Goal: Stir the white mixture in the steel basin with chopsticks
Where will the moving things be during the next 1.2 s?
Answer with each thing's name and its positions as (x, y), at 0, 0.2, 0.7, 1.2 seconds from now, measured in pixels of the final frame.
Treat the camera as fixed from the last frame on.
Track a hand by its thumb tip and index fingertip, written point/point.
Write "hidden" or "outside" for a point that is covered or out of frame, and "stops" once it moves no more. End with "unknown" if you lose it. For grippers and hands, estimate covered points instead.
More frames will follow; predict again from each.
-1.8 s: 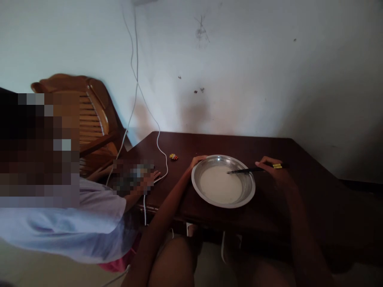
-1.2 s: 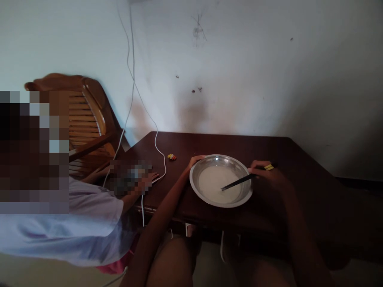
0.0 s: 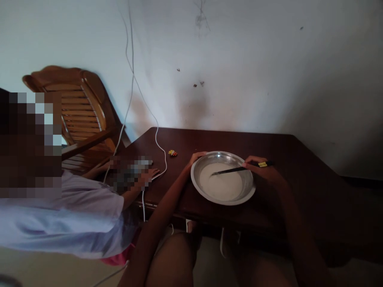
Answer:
black chopsticks with yellow bands: (242, 168) (257, 172) (259, 172) (255, 172)
right hand: (243, 165)/(247, 169) (254, 163)/(260, 170) (254, 163)/(258, 168) (250, 165)/(254, 169)

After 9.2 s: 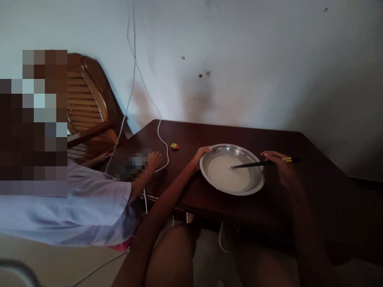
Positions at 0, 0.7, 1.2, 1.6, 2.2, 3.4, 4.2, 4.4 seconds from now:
black chopsticks with yellow bands: (263, 163) (263, 161) (264, 162) (253, 163) (266, 162) (249, 165) (264, 168) (257, 163)
right hand: (263, 152)/(262, 159) (264, 152)/(265, 159) (265, 152)/(265, 158) (254, 156)/(255, 159) (268, 151)/(266, 158) (252, 155)/(253, 160) (262, 153)/(264, 162) (258, 154)/(257, 159)

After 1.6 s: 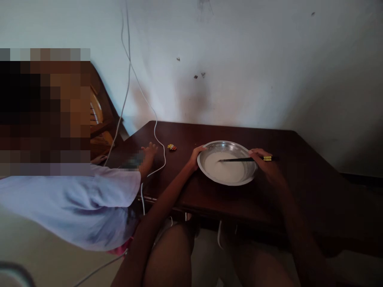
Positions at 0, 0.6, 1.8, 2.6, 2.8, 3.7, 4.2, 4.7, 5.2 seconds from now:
black chopsticks with yellow bands: (248, 159) (260, 158) (245, 161) (258, 164) (251, 160) (251, 159) (258, 158) (260, 161) (262, 164)
right hand: (249, 153)/(249, 156) (261, 148)/(260, 155) (247, 152)/(248, 157) (256, 150)/(258, 159) (252, 151)/(252, 156) (253, 151)/(252, 157) (257, 151)/(255, 151) unknown

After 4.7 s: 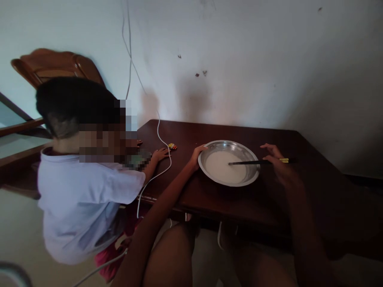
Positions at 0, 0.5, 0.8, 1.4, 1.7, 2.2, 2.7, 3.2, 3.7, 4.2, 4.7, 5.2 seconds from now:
black chopsticks with yellow bands: (263, 163) (265, 166) (251, 161) (265, 161) (249, 160) (260, 160) (252, 159) (246, 159) stops

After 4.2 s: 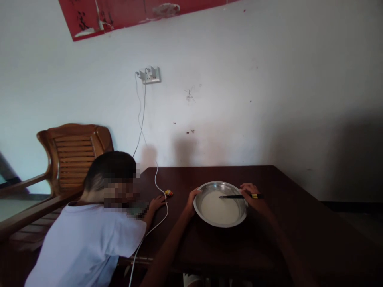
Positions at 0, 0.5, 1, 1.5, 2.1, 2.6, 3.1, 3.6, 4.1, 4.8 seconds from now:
right hand: (240, 188)/(241, 193) (239, 188)/(239, 193) (239, 188)/(239, 191) (239, 189)/(241, 196) (248, 181)/(247, 191) (248, 182)/(246, 190) (246, 182)/(246, 190) stops

